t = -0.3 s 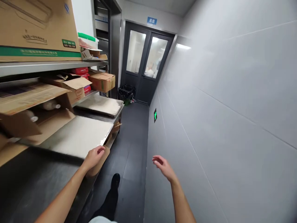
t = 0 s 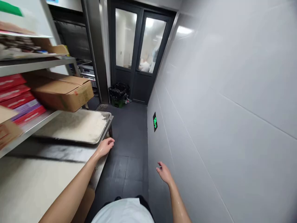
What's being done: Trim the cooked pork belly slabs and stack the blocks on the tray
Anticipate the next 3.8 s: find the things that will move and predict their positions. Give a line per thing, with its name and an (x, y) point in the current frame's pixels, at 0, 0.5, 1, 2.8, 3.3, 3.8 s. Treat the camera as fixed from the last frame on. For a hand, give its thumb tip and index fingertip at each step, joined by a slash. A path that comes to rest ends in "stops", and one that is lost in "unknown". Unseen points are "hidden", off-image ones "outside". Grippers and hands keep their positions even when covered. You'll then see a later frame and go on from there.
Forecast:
left hand: (114, 144)/(115, 144) (120, 106)/(121, 108) (121, 95)/(122, 95) (146, 77)/(146, 79) (136, 69)/(137, 70) (128, 63)/(128, 63)
right hand: (158, 168)/(156, 164) (149, 107)/(148, 108) (139, 81)/(139, 81) unknown

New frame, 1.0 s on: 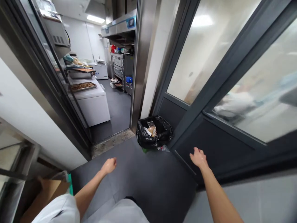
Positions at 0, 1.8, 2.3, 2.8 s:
left hand: (115, 163)/(116, 165) (231, 128)/(230, 131) (214, 100)/(214, 101) (202, 86)/(203, 87)

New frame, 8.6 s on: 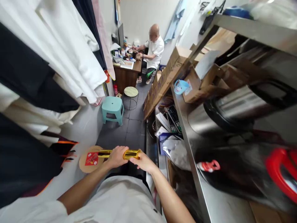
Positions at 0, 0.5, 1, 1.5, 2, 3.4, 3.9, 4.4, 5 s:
gold foil sleeve of paper rolls: (120, 154) (130, 97) (127, 75) (138, 58) (162, 49) (207, 57) (225, 57) (241, 57) (274, 64)
dark gray door with glass panel: hidden (202, 19) (202, 19) (202, 19) (202, 19) (223, 48) (222, 47) hidden hidden
left hand: (127, 159)/(128, 153) (130, 103)/(130, 97) (129, 77)/(126, 78) (139, 62)/(136, 63) (163, 52)/(161, 53) (211, 55)/(209, 59) unknown
right hand: (128, 160)/(128, 159) (133, 92)/(136, 93) (127, 68)/(128, 67) (142, 54)/(144, 54) (167, 44)/(166, 47) (215, 51)/(216, 50) unknown

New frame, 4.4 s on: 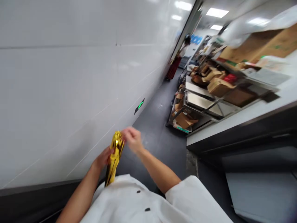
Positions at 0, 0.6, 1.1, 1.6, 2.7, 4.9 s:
gold foil sleeve of paper rolls: (114, 158) (173, 87) (184, 69) (184, 65) (184, 63) (187, 55)
left hand: (121, 140)/(124, 143) (175, 81)/(176, 85) (184, 69)/(185, 72) (183, 66)/(184, 66) (184, 65)/(184, 64) (187, 56)/(187, 56)
right hand: (120, 136)/(118, 139) (169, 90)/(170, 91) unknown

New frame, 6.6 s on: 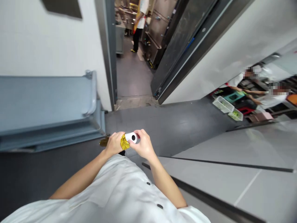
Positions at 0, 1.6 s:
gold foil sleeve of paper rolls: (118, 142) (130, 30)
white paper roll: (131, 138) (144, 45)
left hand: (127, 140)/(125, 137) (131, 28)/(129, 29)
right hand: (130, 141)/(132, 135) (145, 43)/(145, 45)

